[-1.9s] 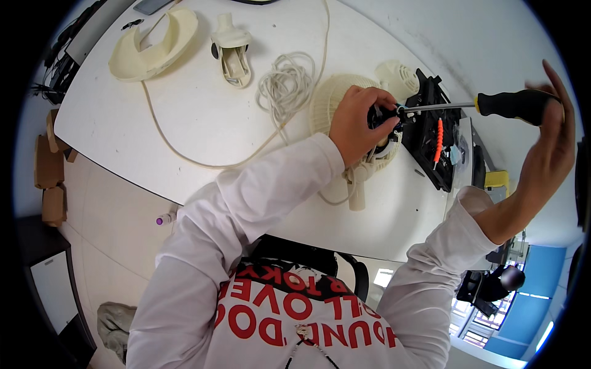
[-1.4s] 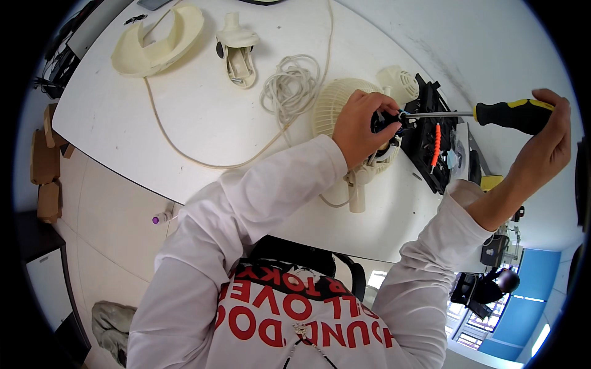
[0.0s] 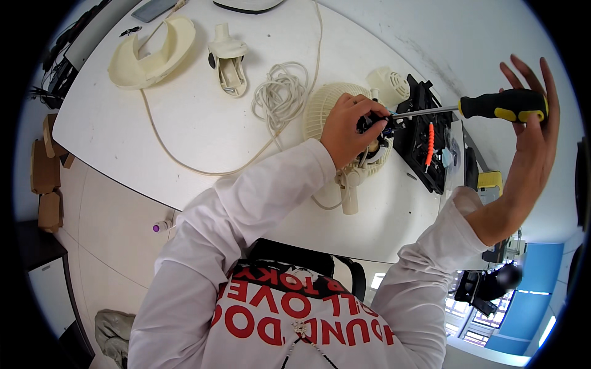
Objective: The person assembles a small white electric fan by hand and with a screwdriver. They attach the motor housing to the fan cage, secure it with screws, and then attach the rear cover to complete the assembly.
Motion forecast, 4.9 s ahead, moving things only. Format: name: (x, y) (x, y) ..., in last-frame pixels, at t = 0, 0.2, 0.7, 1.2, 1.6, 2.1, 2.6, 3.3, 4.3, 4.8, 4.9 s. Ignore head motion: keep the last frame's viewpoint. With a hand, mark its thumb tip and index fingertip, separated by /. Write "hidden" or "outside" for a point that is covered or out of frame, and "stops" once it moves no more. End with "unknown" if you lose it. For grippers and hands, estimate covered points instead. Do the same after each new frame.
black and yellow screwdriver: (476, 107) (477, 111) (481, 131) (490, 140) (485, 137) (485, 138) (484, 132) (483, 132) (386, 186) (397, 194) (398, 192)
fan cage with motor: (355, 134) (353, 133) (357, 133) (359, 134) (358, 133) (358, 132) (358, 133) (360, 133) (349, 121) (368, 94) (368, 88)
coiled white power cord: (281, 95) (281, 95) (281, 95) (281, 95) (281, 95) (281, 95) (281, 95) (281, 95) (281, 95) (260, 100) (258, 101)
left hand: (380, 125)/(382, 115) (379, 124)/(382, 114) (377, 125)/(382, 115) (376, 123)/(381, 116) (378, 124)/(381, 114) (378, 122)/(380, 115) (363, 106)/(365, 96) (363, 104)/(367, 100) (334, 70)/(319, 70) (360, 73)/(342, 35) (349, 80)/(326, 40)
right hand: (531, 105)/(535, 61) (524, 124)/(539, 75) (529, 117)/(540, 116) (536, 135)/(538, 137) (530, 134)/(533, 134) (529, 134)/(532, 133) (529, 131)/(533, 121) (518, 111)/(524, 124) (370, 166)/(378, 147) (384, 160)/(385, 156) (382, 157)/(385, 150)

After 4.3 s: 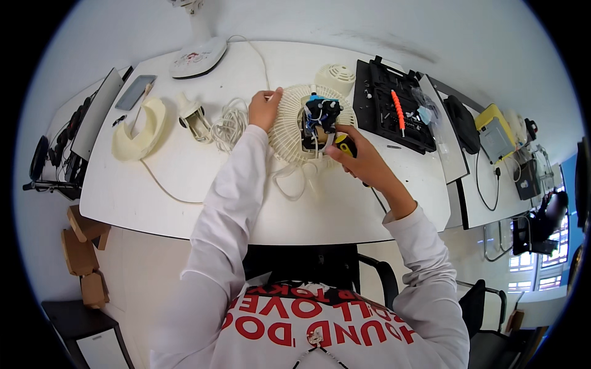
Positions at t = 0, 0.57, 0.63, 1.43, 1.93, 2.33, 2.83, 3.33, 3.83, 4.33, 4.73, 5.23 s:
black and yellow screwdriver: (356, 162) (364, 163) (364, 162) (333, 140) (335, 119) (359, 119) (436, 207) (223, 194) (244, 191) hidden hidden hidden
fan cage with motor: (309, 125) (292, 93) (289, 89) (263, 159) (276, 155) (284, 144) stops
coiled white power cord: (231, 125) (217, 136) (215, 137) (196, 152) (212, 178) (219, 174) stops
left hand: (280, 90)/(273, 96) (256, 83)/(233, 66) (247, 92)/(223, 76) (286, 222)/(253, 208) (303, 196)/(320, 187) (315, 178)/(332, 178) (348, 209)/(364, 208) (180, 164)/(193, 166) (218, 181)/(237, 201) (220, 198)/(238, 204) (224, 191)/(243, 199) (226, 186)/(246, 195)
right hand: (326, 150)/(335, 132) (329, 138)/(338, 136) (326, 136)/(336, 131) (289, 111)/(293, 107) (296, 104)/(296, 90) (319, 96)/(317, 81) (500, 251)/(480, 247) (341, 214)/(337, 207) (394, 91)/(392, 83) (375, 91)/(370, 82) (374, 88)/(372, 83) (373, 85)/(372, 83)

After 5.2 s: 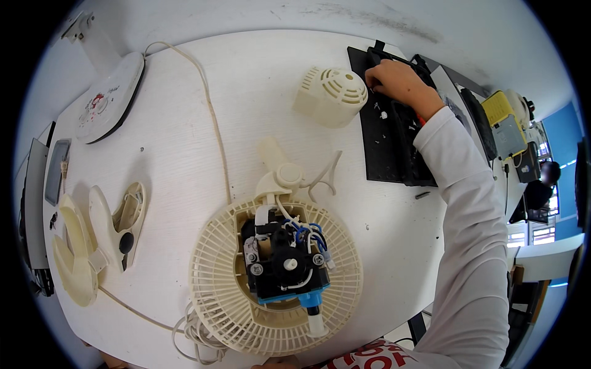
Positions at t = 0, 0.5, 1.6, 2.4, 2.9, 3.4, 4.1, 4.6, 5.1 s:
right hand: (378, 88)/(377, 84) (375, 91)/(376, 85) (384, 101)/(382, 97) (382, 92)/(379, 89) (383, 95)/(380, 91) (372, 95)/(370, 87) (384, 98)/(382, 94) (379, 100)/(378, 98) (385, 102)/(386, 99)

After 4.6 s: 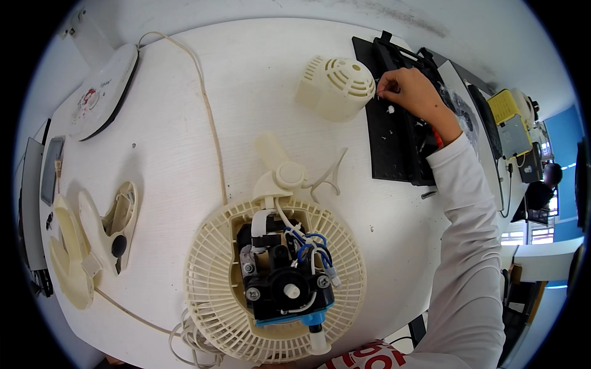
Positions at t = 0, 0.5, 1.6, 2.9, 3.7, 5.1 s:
right hand: (385, 93)/(384, 91) (391, 95)/(391, 93) (384, 81)/(383, 76) (386, 236)/(386, 233) (384, 234)/(384, 230) (325, 282)/(333, 286)

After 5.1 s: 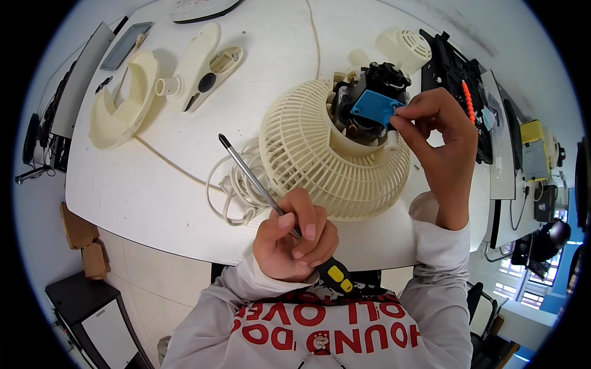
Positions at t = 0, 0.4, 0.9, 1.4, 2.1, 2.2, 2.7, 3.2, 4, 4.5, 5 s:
black and yellow screwdriver: (297, 234) (298, 233) (298, 232) (299, 232) (299, 237) (301, 236) (309, 234) stops
small silver screw: hidden (424, 167) (424, 167) (424, 167) (424, 167) (424, 167) (420, 163) (393, 149) (378, 133) stops
left hand: (284, 213)/(299, 233) (282, 211)/(297, 231) (281, 209)/(294, 229) (280, 208)/(293, 228) (277, 206)/(288, 223) (279, 206)/(288, 221) (295, 194)/(318, 147) (297, 193)/(317, 145) (288, 196)/(314, 156) (286, 193)/(306, 148) (287, 194)/(312, 155)
right hand: (396, 121)/(404, 116) (398, 116)/(397, 107) (396, 114)/(400, 106) (388, 112)/(400, 102) (454, 159)/(454, 149) (439, 173)/(440, 162) (422, 169)/(425, 162) (398, 156)/(405, 148) (378, 140)/(391, 137) (375, 137)/(388, 135) (374, 136)/(388, 140)

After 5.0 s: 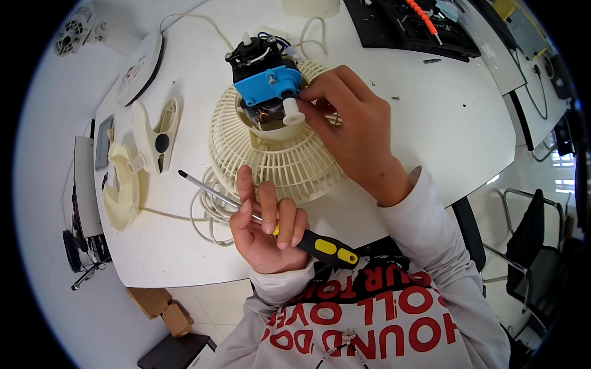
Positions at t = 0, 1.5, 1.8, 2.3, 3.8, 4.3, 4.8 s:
small silver screw: (395, 98) (395, 98) (395, 98) (410, 87) (272, 85) (270, 86) (270, 90)
left hand: (241, 204)/(243, 161) (240, 202)/(246, 173) (245, 202)/(251, 173) (256, 196)/(265, 168) (258, 193)/(284, 177) (259, 194)/(284, 179) (258, 195)/(283, 182)
right hand: (298, 105)/(311, 101) (310, 103)/(319, 86) (404, 98)/(403, 82) (409, 88)/(409, 85) (281, 89)/(266, 83) (281, 87)/(265, 83) (295, 100)/(267, 81)

